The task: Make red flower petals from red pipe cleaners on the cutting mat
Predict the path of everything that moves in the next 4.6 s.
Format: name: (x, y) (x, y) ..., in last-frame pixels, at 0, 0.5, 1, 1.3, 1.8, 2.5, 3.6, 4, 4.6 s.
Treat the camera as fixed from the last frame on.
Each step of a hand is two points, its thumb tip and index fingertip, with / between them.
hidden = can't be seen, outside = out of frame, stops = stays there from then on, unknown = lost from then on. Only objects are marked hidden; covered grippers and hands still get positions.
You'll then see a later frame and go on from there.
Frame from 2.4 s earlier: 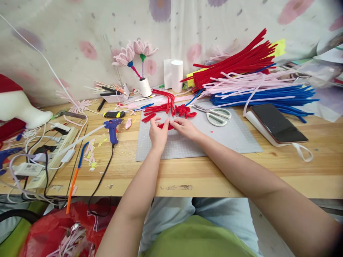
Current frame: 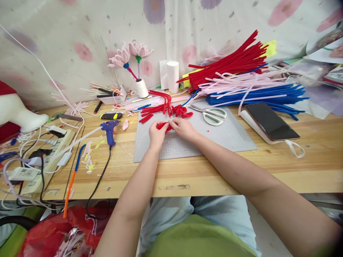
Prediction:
red pipe cleaner petal with long stem: (165, 126) (163, 127) (171, 122) (173, 122) (176, 124) (164, 122) (168, 123) (170, 123) (172, 123)
left hand: (169, 123)/(165, 123) (166, 122)/(160, 120) (166, 118)/(168, 126) (171, 121)/(168, 126) (175, 125)/(171, 129) (167, 121)/(165, 121) (168, 123)/(167, 121) stops
right hand: (170, 121)/(171, 128) (168, 124)/(171, 128) (173, 114)/(177, 123) (172, 117)/(179, 123) (171, 120)/(177, 124) (167, 124)/(168, 126) (168, 127)/(170, 121) (170, 126)/(172, 122) (170, 125)/(174, 121)

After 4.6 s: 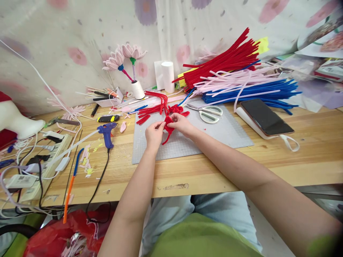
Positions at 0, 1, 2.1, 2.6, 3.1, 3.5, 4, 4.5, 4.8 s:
left hand: (165, 123)/(165, 122) (165, 123)/(165, 122) (173, 121)/(173, 124) (175, 126)/(175, 131) (175, 126)/(174, 130) (172, 124)/(172, 130) (176, 126)/(175, 131) (172, 125)/(173, 130) (172, 125)/(173, 130)
right hand: (167, 125)/(170, 121) (167, 125)/(169, 120) (167, 116)/(173, 119) (168, 113)/(168, 124) (169, 111)/(165, 122) (170, 112)/(173, 123) (168, 115)/(165, 121) stops

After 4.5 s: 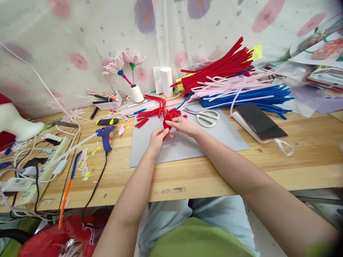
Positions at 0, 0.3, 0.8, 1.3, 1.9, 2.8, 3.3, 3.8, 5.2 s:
left hand: (170, 128)/(171, 133) (170, 129)/(171, 134) (172, 131)/(172, 136) (172, 129)/(173, 134) (166, 128)/(168, 129) stops
right hand: (166, 121)/(167, 129) (166, 119)/(173, 128) (166, 119)/(165, 126) (167, 118)/(165, 125) (167, 126)/(166, 129) (167, 125)/(168, 128) (166, 126)/(168, 126) (167, 128)/(167, 123) (169, 127)/(170, 123)

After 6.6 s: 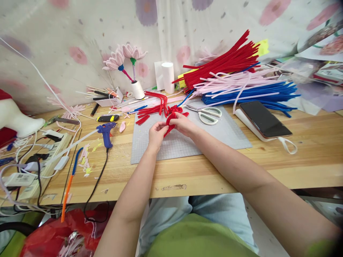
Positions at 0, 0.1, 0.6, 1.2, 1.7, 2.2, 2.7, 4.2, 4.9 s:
left hand: (170, 125)/(167, 124) (169, 125)/(167, 124) (172, 131)/(170, 128) (173, 131)/(172, 131) (173, 132)/(173, 133) (173, 132)/(172, 132) (173, 132)/(173, 132) (169, 128)/(171, 130) (167, 129)/(167, 132)
right hand: (170, 123)/(172, 119) (170, 122)/(172, 118) (172, 118)/(172, 116) (166, 121)/(168, 121) (166, 122)/(169, 121) (166, 121)/(168, 122) (167, 115)/(167, 122) (171, 116)/(165, 116) (172, 115)/(166, 114)

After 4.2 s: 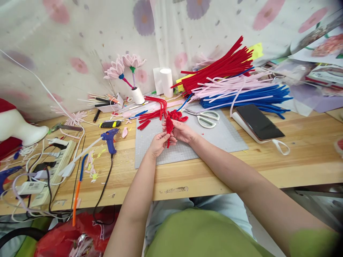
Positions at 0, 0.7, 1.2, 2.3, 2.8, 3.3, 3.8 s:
right hand: (171, 122)/(166, 122) (172, 121)/(167, 120) (170, 120)/(163, 121) (167, 114)/(164, 122) (166, 112)/(165, 120) (166, 112)/(167, 120) (163, 116)/(167, 123)

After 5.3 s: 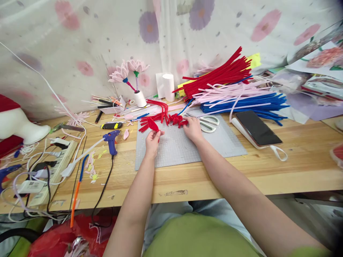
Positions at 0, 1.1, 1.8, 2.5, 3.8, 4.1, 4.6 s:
small red pipe cleaner petal: (183, 124) (177, 128) stops
long bent red pipe cleaner: hidden hidden hidden (160, 111) (128, 110) (172, 126) (163, 146)
left hand: (160, 131)/(160, 130) (159, 132)/(158, 133) (157, 116)/(156, 116) (160, 115)/(159, 119) (135, 133)/(136, 131) (155, 139)/(157, 138) (146, 131)/(146, 133)
right hand: (185, 124)/(182, 120) (186, 127)/(180, 123) (187, 119)/(183, 119) (186, 119)/(182, 122) (181, 94)/(181, 95) (181, 96)/(172, 106) (163, 131)/(165, 139)

